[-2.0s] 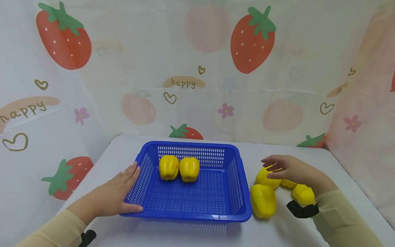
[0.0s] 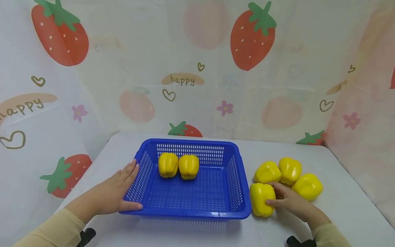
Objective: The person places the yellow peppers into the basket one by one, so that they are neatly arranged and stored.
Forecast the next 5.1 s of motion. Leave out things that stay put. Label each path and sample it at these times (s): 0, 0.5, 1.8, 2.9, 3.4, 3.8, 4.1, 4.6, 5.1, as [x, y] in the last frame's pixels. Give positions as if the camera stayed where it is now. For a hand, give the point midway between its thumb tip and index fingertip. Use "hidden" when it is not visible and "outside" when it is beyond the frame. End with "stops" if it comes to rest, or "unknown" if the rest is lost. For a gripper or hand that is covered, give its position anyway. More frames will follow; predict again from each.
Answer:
yellow bell pepper: [262, 200] [263, 201] [269, 184] [252, 158] [237, 154] [225, 153] [218, 153] [210, 154] [205, 157]
right hand: [257, 187] [257, 189] [264, 175] [248, 152] [234, 148] [222, 147] [217, 147] [208, 148] [204, 151]

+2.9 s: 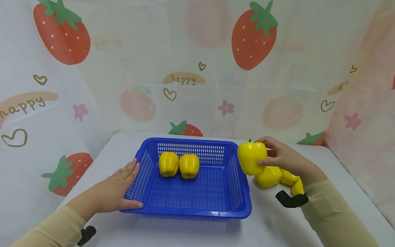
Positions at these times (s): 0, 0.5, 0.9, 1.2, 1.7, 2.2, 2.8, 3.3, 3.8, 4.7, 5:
yellow bell pepper: [252, 158] [238, 153] [226, 152] [219, 152] [211, 154] [206, 156] [207, 159] [207, 161] [208, 165] [208, 168] [209, 168]
right hand: [249, 152] [234, 147] [223, 146] [217, 146] [209, 148] [205, 151] [205, 153] [205, 155] [206, 158] stops

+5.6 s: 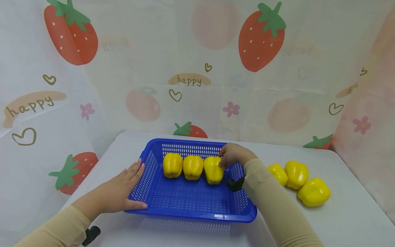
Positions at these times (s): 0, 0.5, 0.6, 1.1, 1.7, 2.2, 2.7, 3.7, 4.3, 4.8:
right hand: [215, 159] [218, 154] [220, 153] [228, 147] [250, 147] [270, 151] [289, 158] [308, 173] [312, 177] [309, 180]

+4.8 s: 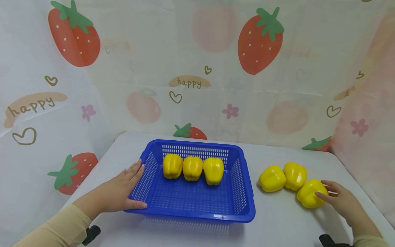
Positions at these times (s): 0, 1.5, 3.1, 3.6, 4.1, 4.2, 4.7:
yellow bell pepper: [312, 193] [311, 194] [310, 174] [296, 164] [274, 156] [266, 154] [242, 156]
right hand: [308, 181] [307, 184] [303, 169] [290, 160] [270, 153] [262, 151] [239, 152]

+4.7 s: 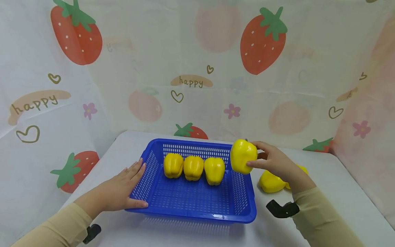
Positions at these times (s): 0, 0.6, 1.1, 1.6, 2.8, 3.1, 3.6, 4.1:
yellow bell pepper: [243, 156] [218, 159] [204, 162] [193, 165] [176, 182] [174, 188] [177, 193] [175, 193]
right hand: [240, 152] [216, 154] [202, 157] [191, 160] [175, 174] [173, 179] [175, 184] [176, 184]

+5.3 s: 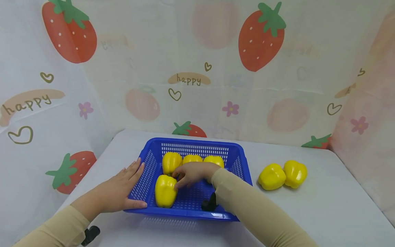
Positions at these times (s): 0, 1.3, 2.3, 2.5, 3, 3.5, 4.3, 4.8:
right hand: [172, 179] [186, 161] [224, 152] [231, 153] [252, 151] [276, 153] [288, 158] [289, 159]

